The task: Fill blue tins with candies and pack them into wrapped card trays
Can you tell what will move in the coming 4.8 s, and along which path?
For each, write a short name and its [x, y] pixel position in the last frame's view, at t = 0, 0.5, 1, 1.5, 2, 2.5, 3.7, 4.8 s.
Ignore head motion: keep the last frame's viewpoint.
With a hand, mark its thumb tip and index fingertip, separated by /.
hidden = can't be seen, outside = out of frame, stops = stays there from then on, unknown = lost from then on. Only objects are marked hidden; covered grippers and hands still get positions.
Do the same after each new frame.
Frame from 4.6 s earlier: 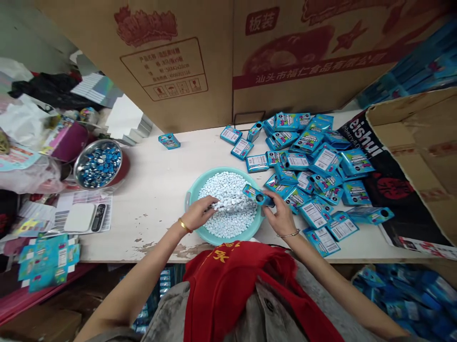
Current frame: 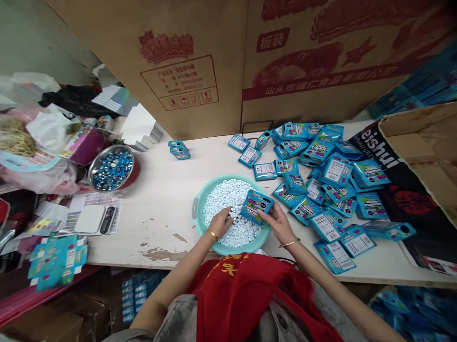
narrow metal scoop: [232, 213] [237, 212] [239, 207] [232, 202] [234, 205] [244, 207] [239, 208] [238, 202]
blue candy tin: [256, 207] [250, 207] [246, 208] [269, 197] [257, 202] [245, 206] [252, 204] [271, 199]
left hand: [231, 219]/[233, 212] [226, 217]/[229, 212] [225, 210]/[226, 213] [227, 210]/[231, 207] [219, 212]/[226, 206] [232, 213]/[231, 214] [226, 213]/[228, 209] [234, 208]/[237, 205]
right hand: [260, 211]/[261, 201] [260, 218]/[253, 203] [256, 217]/[248, 203] [273, 208]/[275, 194] [266, 212]/[260, 198] [254, 215]/[247, 202] [262, 215]/[255, 201] [275, 211]/[276, 196]

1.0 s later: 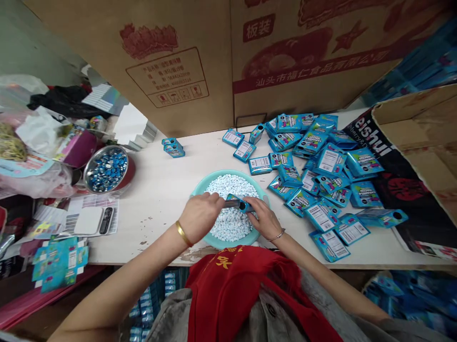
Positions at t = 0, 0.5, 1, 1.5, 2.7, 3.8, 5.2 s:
narrow metal scoop: [231, 203] [227, 198] [227, 202] [236, 203] [231, 204] [233, 198] [237, 193]
blue candy tin: [239, 203] [261, 192] [249, 197] [238, 201] [245, 199] [263, 194] [233, 200]
left hand: [218, 207]/[219, 209] [223, 206]/[226, 203] [213, 208]/[219, 202] [223, 209]/[223, 211] [219, 210]/[221, 205] [229, 204]/[233, 201] [222, 202]/[226, 194]
right hand: [250, 212]/[241, 199] [266, 202]/[268, 189] [259, 207]/[253, 193] [248, 210]/[240, 197] [255, 209]/[248, 196] [267, 205]/[268, 190] [235, 205]/[234, 190]

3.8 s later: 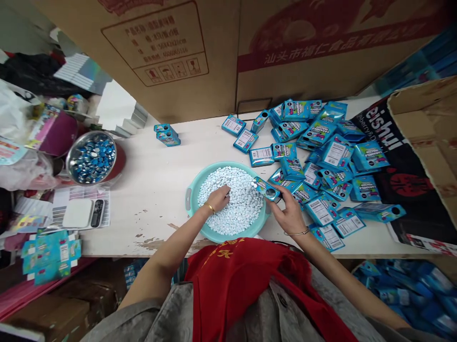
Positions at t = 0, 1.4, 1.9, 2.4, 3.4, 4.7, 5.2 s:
narrow metal scoop: [231, 191] [239, 189] [168, 141] [196, 182] [231, 201] [212, 196] [233, 200]
blue candy tin: [266, 189] [234, 196] [169, 148] stops
blue candy tin: [292, 168] [292, 168] [292, 168] [294, 178] [265, 194] [256, 192] [264, 189]
left hand: [227, 198]/[231, 194] [223, 198]/[227, 190] [165, 151]/[164, 146] [185, 188]/[188, 184] [221, 208]/[223, 201] [206, 199]/[209, 199] [223, 205]/[225, 199]
right hand: [270, 201]/[271, 186] [236, 201]/[236, 185] [276, 169]/[294, 157] [286, 171]/[287, 169] [267, 206]/[274, 194] [258, 202]/[263, 191] [265, 198]/[270, 186]

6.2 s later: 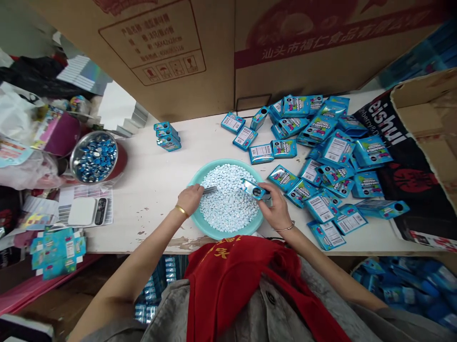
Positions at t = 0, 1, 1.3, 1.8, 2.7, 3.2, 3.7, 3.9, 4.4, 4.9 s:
narrow metal scoop: [210, 190] [233, 196] [237, 198] [220, 201] [234, 202] [234, 198] [185, 148] [170, 146] [177, 154] [223, 204]
blue candy tin: [255, 190] [244, 192] [240, 193] [255, 190] [241, 198] [239, 204] [187, 154] [171, 153] [168, 149] [168, 149]
blue candy tin: [283, 178] [283, 178] [283, 178] [283, 178] [283, 178] [283, 178] [283, 178] [283, 178] [280, 170] [281, 191]
left hand: [202, 193]/[204, 193] [219, 202]/[223, 196] [225, 203]/[226, 202] [215, 204]/[219, 202] [219, 207]/[223, 202] [224, 212]/[225, 197] [181, 160]/[179, 154] [167, 155]/[165, 150] [173, 164]/[172, 157] [222, 209]/[223, 206]
right hand: [261, 199]/[259, 186] [253, 201]/[247, 189] [249, 202]/[243, 191] [263, 199]/[260, 186] [250, 206]/[244, 195] [245, 209]/[241, 197] [266, 176]/[277, 163] [272, 188]/[281, 175] [267, 175]/[282, 162] [288, 188]/[279, 185]

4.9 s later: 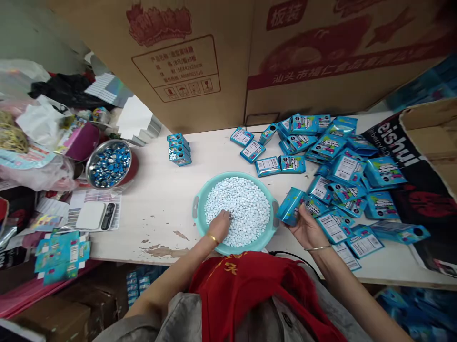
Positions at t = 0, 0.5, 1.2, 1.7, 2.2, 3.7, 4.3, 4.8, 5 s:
narrow metal scoop: [231, 216] [238, 209] [247, 212] [219, 202] hidden hidden [239, 213] [247, 211] [220, 197]
blue candy tin: [291, 206] [274, 205] [255, 213] [259, 207] [274, 200] [269, 203] [260, 207] [254, 210] [261, 206]
left hand: [229, 221]/[231, 218] [229, 217]/[231, 210] [230, 215]/[235, 218] [210, 207]/[214, 206] unknown
right hand: [300, 204]/[290, 200] [277, 217]/[283, 204] [261, 220]/[256, 208] [268, 217]/[265, 205] [277, 212]/[284, 201] [276, 214]/[275, 202] [270, 216]/[267, 205] [264, 219]/[259, 207] [270, 216]/[267, 204]

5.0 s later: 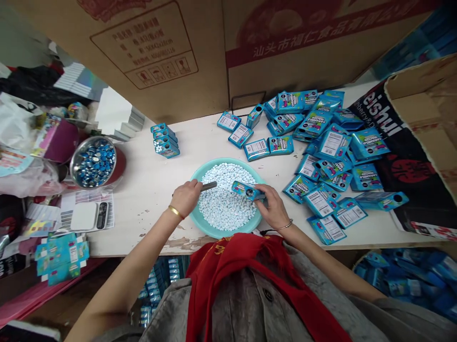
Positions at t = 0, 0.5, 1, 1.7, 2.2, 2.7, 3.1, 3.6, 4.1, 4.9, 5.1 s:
narrow metal scoop: [208, 186] [234, 194] [231, 197] [242, 188] [181, 160] [170, 153] [206, 212] [213, 206] [222, 198] [218, 189] [213, 192]
blue candy tin: [248, 191] [264, 184] [244, 192] [236, 199] [188, 162] [172, 158] stops
blue candy tin: [299, 188] [299, 188] [299, 188] [299, 188] [294, 188] [278, 175] [292, 183] [276, 213] [252, 196] [242, 195] [251, 188]
left hand: [200, 192]/[203, 190] [229, 198]/[232, 192] [218, 204]/[221, 198] [230, 207]/[232, 187] [180, 171]/[176, 163] [168, 162]/[166, 155] [199, 215]/[202, 215] [233, 198]/[234, 193] [210, 206]/[215, 199] [205, 198]/[208, 195] [204, 196]/[209, 197]
right hand: [258, 200]/[254, 188] [270, 195]/[274, 183] [254, 201]/[249, 191] [246, 206]/[241, 194] [286, 195]/[299, 176] [277, 172]/[281, 164] [317, 179]/[286, 170] [295, 201]/[271, 207] [254, 204]/[256, 193] [251, 202]/[248, 192] [254, 197]/[258, 187]

